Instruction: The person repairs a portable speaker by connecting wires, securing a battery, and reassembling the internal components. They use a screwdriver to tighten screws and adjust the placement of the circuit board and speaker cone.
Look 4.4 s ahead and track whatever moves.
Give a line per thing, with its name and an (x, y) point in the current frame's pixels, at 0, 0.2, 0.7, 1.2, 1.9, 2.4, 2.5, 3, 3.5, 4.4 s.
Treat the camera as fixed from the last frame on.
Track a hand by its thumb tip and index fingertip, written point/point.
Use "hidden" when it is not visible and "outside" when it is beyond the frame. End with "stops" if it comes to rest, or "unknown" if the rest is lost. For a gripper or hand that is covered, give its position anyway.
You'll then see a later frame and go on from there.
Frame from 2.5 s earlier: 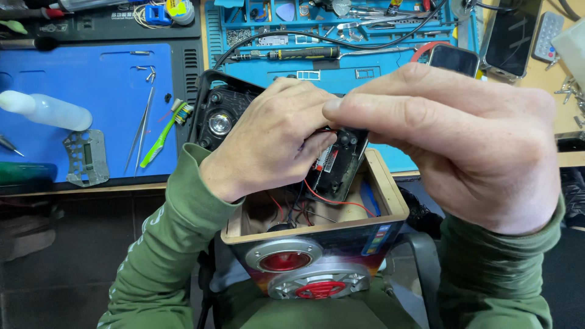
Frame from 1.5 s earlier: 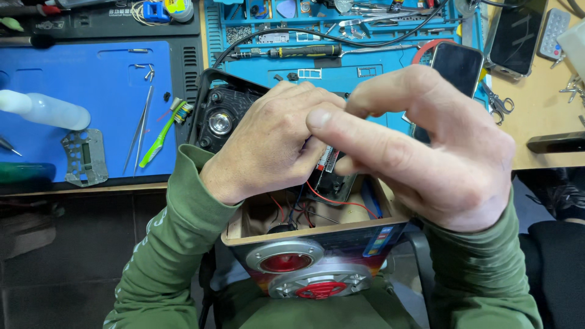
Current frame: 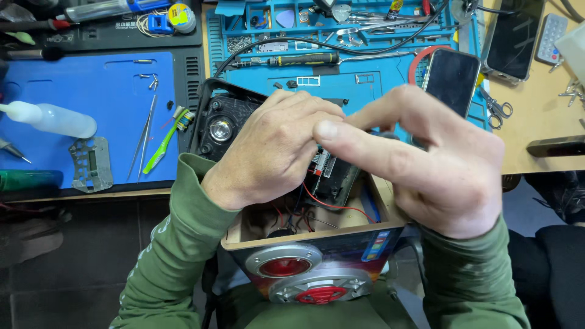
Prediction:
black and blue screwdriver: hidden hidden (352, 156) hidden hidden hidden hidden (372, 153) (426, 90) (476, 69)
left hand: (323, 130)/(344, 130) (305, 143)/(341, 122) (303, 139)/(314, 141) (306, 141)/(320, 141) (319, 141)/(350, 128) (320, 138)/(349, 130) (327, 129)/(347, 123) (310, 147)/(348, 129) (344, 155)/(355, 128) (362, 110)/(371, 69)
right hand: (384, 130)/(323, 134) (331, 145)/(341, 104) (336, 136)/(313, 103) (343, 125)/(324, 102) (347, 147)/(309, 145) (334, 153)/(325, 130) (346, 131)/(330, 112) (407, 154)/(403, 136) (426, 83)/(441, 57) (468, 69)/(510, 31)

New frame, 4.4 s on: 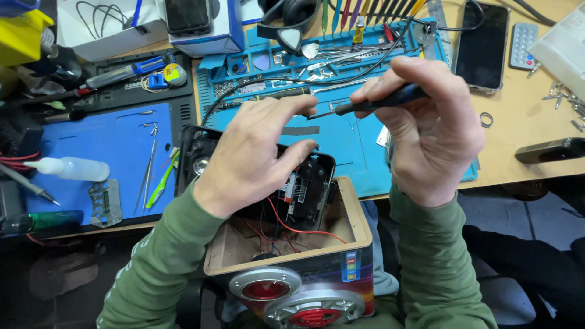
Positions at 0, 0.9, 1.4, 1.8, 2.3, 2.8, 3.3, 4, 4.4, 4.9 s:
black and blue screwdriver: (379, 101) (356, 191) (335, 217) (322, 212) (316, 208) (289, 218) (304, 266) (296, 284) (254, 249) (253, 249)
black speaker panel with circuit board: (261, 178) (261, 178) (261, 178) (261, 178) (261, 178) (261, 178) (257, 168) stops
left hand: (310, 140)/(311, 104) (240, 179)/(269, 168) (235, 216)/(243, 194) (245, 203)/(256, 197) (250, 201)/(263, 193) (248, 209)/(259, 192) (280, 228)/(282, 229) (263, 231)/(265, 242) (265, 228)/(276, 228) (265, 223)/(275, 228)
right hand: (377, 100)/(392, 69) (442, 217)/(482, 225) (416, 273)/(442, 246) (398, 278)/(415, 230) (381, 239)/(396, 222) (354, 248)/(337, 235) (296, 301)/(260, 265) (275, 311)/(253, 287) (301, 270)/(277, 253) (302, 254)/(275, 249)

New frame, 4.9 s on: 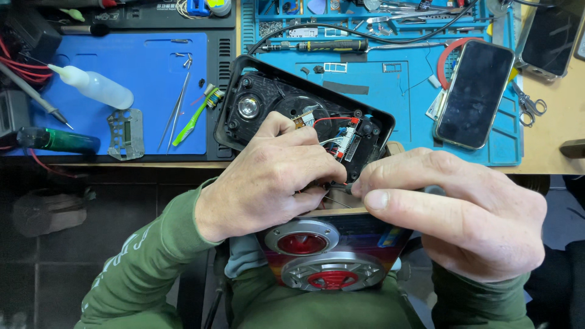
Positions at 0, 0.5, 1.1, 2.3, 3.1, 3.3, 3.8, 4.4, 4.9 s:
black and blue screwdriver: (347, 188) (384, 221) (366, 211) (384, 202) (383, 201) (384, 202) (373, 207) (377, 211) (358, 203)
left hand: (323, 174)/(339, 180) (330, 162)/(336, 179) (328, 151)/(324, 182) (334, 151)/(322, 174) (346, 167)/(319, 176) (355, 186)/(322, 176) (333, 151)/(322, 174) (343, 162)/(318, 178) (330, 148)/(325, 173)
right hand: (411, 199)/(377, 191) (345, 228)/(336, 222) (343, 222)/(325, 209) (347, 208)/(334, 199) (345, 207)/(333, 196) (354, 209)/(336, 198) (335, 209)/(328, 199) (341, 221)/(332, 208) (331, 222)/(336, 214)

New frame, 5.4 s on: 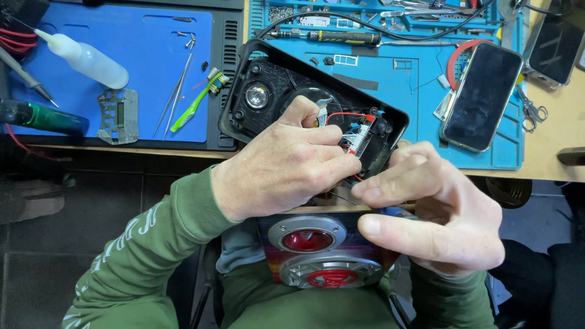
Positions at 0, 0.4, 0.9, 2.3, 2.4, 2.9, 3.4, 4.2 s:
black and blue screwdriver: (388, 210) (387, 229) (369, 216) (370, 206) (372, 207) (385, 226) (368, 212) (361, 222)
left hand: (340, 146)/(332, 172) (330, 141)/(327, 171) (329, 141)/(328, 171) (339, 143)/(335, 167) (338, 145)/(334, 169) (339, 147)/(335, 171) (345, 156)/(336, 171) (336, 151)/(329, 173)
right hand: (364, 230)/(364, 230) (366, 261)/(352, 252) (350, 253)/(329, 242) (341, 221)/(369, 203) (355, 217)/(377, 197) (360, 244)/(339, 230) (338, 230)/(356, 207) (337, 241)/(351, 217)

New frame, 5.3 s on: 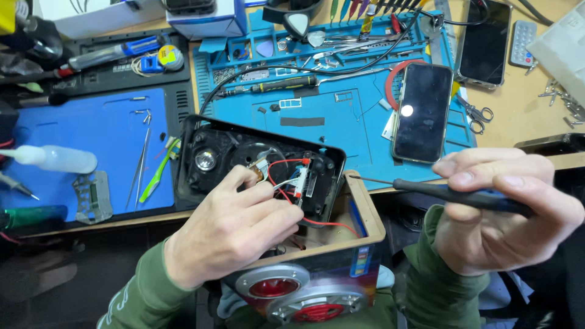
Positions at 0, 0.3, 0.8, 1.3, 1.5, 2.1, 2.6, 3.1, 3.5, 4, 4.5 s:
black and blue screwdriver: (448, 193) (439, 139) (443, 133) (463, 140) (459, 164) (442, 213) (424, 209) (416, 210) (359, 176) (414, 198) (423, 207)
left hand: (300, 215)/(293, 216) (310, 169)/(294, 168) (302, 112)/(307, 120) (318, 108)/(317, 113) (325, 130)/(337, 130) (318, 192)/(323, 188) (316, 195)/(324, 197) (324, 189)/(338, 193) (336, 175)/(342, 173) (330, 181)/(338, 177) (332, 185)/(339, 182)
right hand: (451, 205)/(508, 187) (464, 141)/(475, 128) (456, 136)/(473, 114) (486, 139)/(522, 111) (502, 169)/(555, 137) (497, 230)/(542, 212) (452, 223)/(535, 215) (439, 209)/(516, 203) (408, 198)/(398, 183) (420, 224)/(426, 201) (424, 229)/(424, 220)

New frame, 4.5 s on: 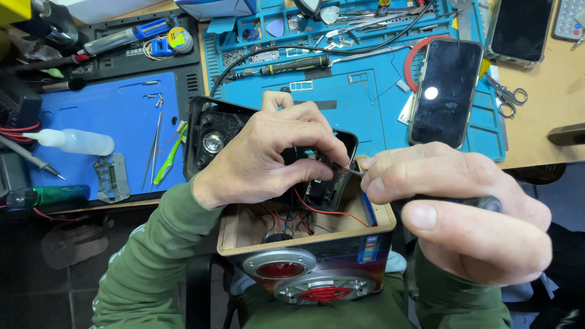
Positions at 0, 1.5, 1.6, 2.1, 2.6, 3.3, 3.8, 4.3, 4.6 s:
black and blue screwdriver: (425, 197) (394, 168) (386, 163) (520, 178) (370, 163) (343, 176) (335, 169) (329, 176) hidden
black speaker panel with circuit board: (271, 152) (269, 150) (270, 150) (273, 155) (264, 153) (249, 145) (244, 144) (239, 145) (237, 144)
left hand: (336, 171)/(343, 168) (345, 154)/(354, 145) (344, 155)/(347, 146) (336, 146)/(347, 130) (338, 156)/(320, 122) (286, 188)/(277, 168) (261, 190)/(253, 167) (266, 194)/(248, 178) (266, 194)/(251, 178)
right hand: (425, 221)/(424, 212) (359, 175)/(340, 169) (347, 176)/(333, 166) (461, 167)/(486, 205) (330, 156)/(337, 145) (338, 160)/(331, 158) (328, 160)/(324, 157) (327, 165)/(327, 158) (338, 156)/(325, 157)

